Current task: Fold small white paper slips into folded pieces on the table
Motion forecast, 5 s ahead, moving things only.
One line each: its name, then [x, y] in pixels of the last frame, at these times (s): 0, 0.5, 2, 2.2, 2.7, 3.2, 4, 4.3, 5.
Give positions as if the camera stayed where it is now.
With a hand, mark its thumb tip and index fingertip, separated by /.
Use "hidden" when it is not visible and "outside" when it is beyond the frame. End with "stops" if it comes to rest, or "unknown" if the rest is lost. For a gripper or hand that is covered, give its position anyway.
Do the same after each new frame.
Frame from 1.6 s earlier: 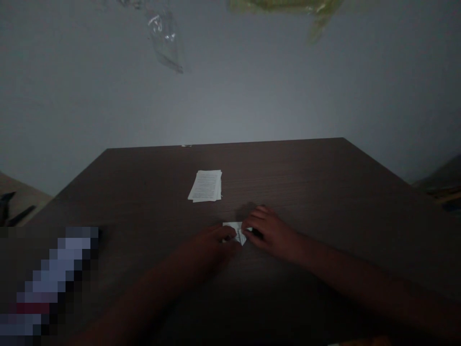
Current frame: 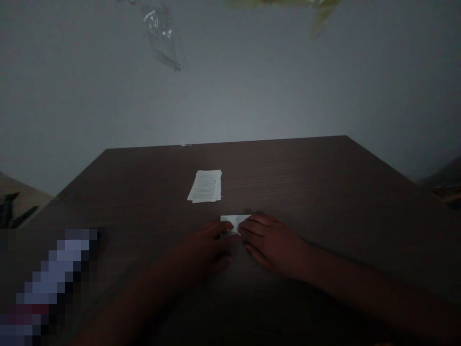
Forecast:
left hand: [224, 256]/[238, 240] [223, 255]/[239, 241] [225, 245]/[237, 235] [226, 246]/[239, 234] [227, 248]/[239, 236] [225, 256]/[245, 244] [234, 267]/[250, 243] [239, 276]/[251, 244] [231, 277]/[246, 244]
right hand: [243, 246]/[235, 239] [244, 245]/[236, 237] [246, 246]/[233, 235] [249, 235]/[241, 230] [254, 216]/[249, 214] [247, 236]/[241, 220] [255, 220]/[252, 215] [249, 234]/[247, 222] [254, 224]/[253, 215]

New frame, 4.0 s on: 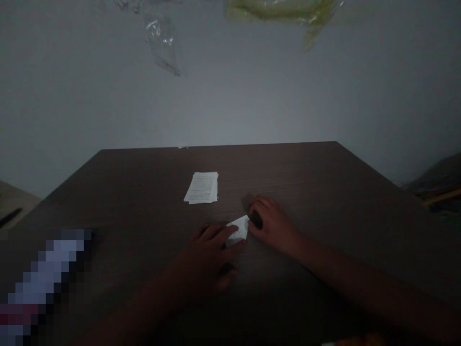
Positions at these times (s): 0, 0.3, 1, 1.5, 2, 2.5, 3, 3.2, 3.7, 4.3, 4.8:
left hand: [229, 269]/[245, 245] [234, 278]/[246, 246] [226, 279]/[241, 246] [218, 245]/[230, 240] [214, 249]/[230, 236] [213, 249]/[230, 240] [211, 239]/[230, 238] [210, 239]/[228, 238] [211, 235]/[228, 232] [216, 236]/[221, 242] [219, 235]/[223, 238]
right hand: [250, 222]/[248, 218] [244, 236]/[242, 224] [249, 226]/[248, 218] [251, 218]/[246, 217] [241, 248]/[234, 241] [242, 251]/[231, 244] [248, 255]/[235, 252] [247, 257]/[236, 254] [244, 255]/[234, 254] [244, 258]/[231, 254] [245, 253]/[231, 253]

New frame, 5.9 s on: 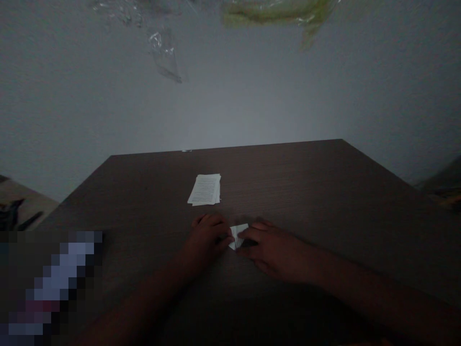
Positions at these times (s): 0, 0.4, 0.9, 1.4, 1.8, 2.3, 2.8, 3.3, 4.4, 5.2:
left hand: [223, 237]/[230, 238] [224, 237]/[228, 236] [223, 244]/[230, 240] [224, 246]/[229, 241] [225, 245]/[230, 239] [224, 242]/[226, 236] [213, 234]/[216, 233] [223, 247]/[228, 239] [223, 249]/[228, 238] [227, 251]/[232, 235]
right hand: [250, 257]/[236, 256] [244, 261]/[238, 254] [248, 260]/[236, 254] [250, 258]/[236, 256] [247, 258]/[236, 255] [246, 259]/[235, 255] [250, 256]/[237, 256] [250, 250]/[233, 245] [244, 254]/[228, 240] [244, 254]/[229, 242]

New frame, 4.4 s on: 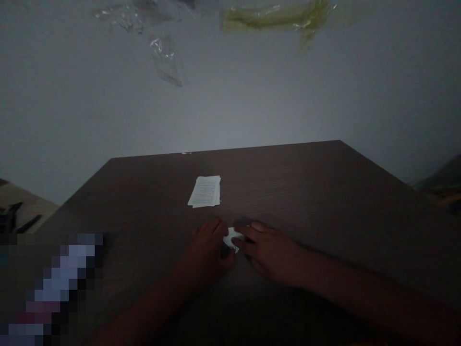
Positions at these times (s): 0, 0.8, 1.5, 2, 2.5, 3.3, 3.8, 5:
small folded white paper slip: [233, 237] [233, 236] [232, 238] [232, 238] [236, 238] [241, 259] [238, 256] [241, 248]
left hand: [224, 250]/[228, 239] [227, 252]/[232, 237] [211, 229]/[213, 223] [220, 230]/[221, 233] [225, 243]/[231, 246] [225, 252]/[239, 248] [226, 250]/[242, 252] [224, 258]/[237, 250]
right hand: [244, 256]/[229, 242] [244, 255]/[229, 243] [244, 256]/[229, 243] [244, 256]/[228, 244] [242, 257]/[235, 246] [249, 244]/[248, 247] [248, 245]/[248, 246] [260, 247]/[261, 252]

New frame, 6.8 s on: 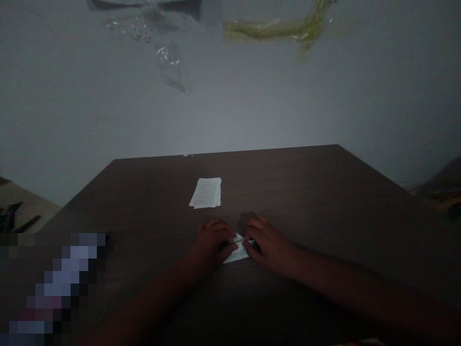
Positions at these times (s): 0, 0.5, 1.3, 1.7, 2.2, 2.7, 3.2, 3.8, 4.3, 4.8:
small folded white paper slip: [238, 250] [238, 246] [235, 235] [233, 233] [233, 234] [235, 233] [245, 240] [247, 241] stops
left hand: [229, 246]/[233, 246] [230, 241]/[234, 244] [224, 233]/[229, 234] [216, 239]/[228, 233] [217, 241]/[230, 227] [216, 241]/[229, 227] [231, 260]/[245, 248] [228, 266]/[247, 251] [231, 257]/[245, 252] [238, 258]/[245, 246]
right hand: [243, 242]/[245, 246] [245, 239]/[242, 241] [238, 255]/[232, 239] [240, 255]/[231, 241] [238, 257]/[229, 239] [249, 236]/[244, 223] [248, 232]/[244, 224] [245, 248]/[242, 224] [242, 262]/[240, 224] [250, 234]/[244, 221]

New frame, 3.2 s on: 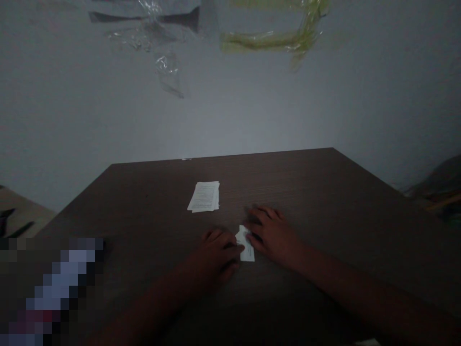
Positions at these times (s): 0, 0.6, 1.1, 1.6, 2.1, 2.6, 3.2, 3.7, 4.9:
small folded white paper slip: [244, 244] [246, 245] [245, 246] [247, 248] [246, 247] [241, 247] [239, 250] [244, 250] [240, 226]
left hand: [230, 264]/[244, 252] [227, 271]/[245, 255] [230, 262]/[244, 256] [237, 263]/[243, 250] [238, 262]/[243, 250] [231, 261]/[241, 236] [225, 263]/[239, 232] [230, 259]/[236, 228] [232, 258]/[242, 234]
right hand: [247, 236]/[243, 228] [244, 252]/[241, 228] [241, 266]/[239, 228] [249, 237]/[243, 225] [246, 237]/[244, 225] [254, 223]/[253, 225] [245, 241]/[238, 232] [252, 237]/[246, 232] [242, 245]/[238, 247]

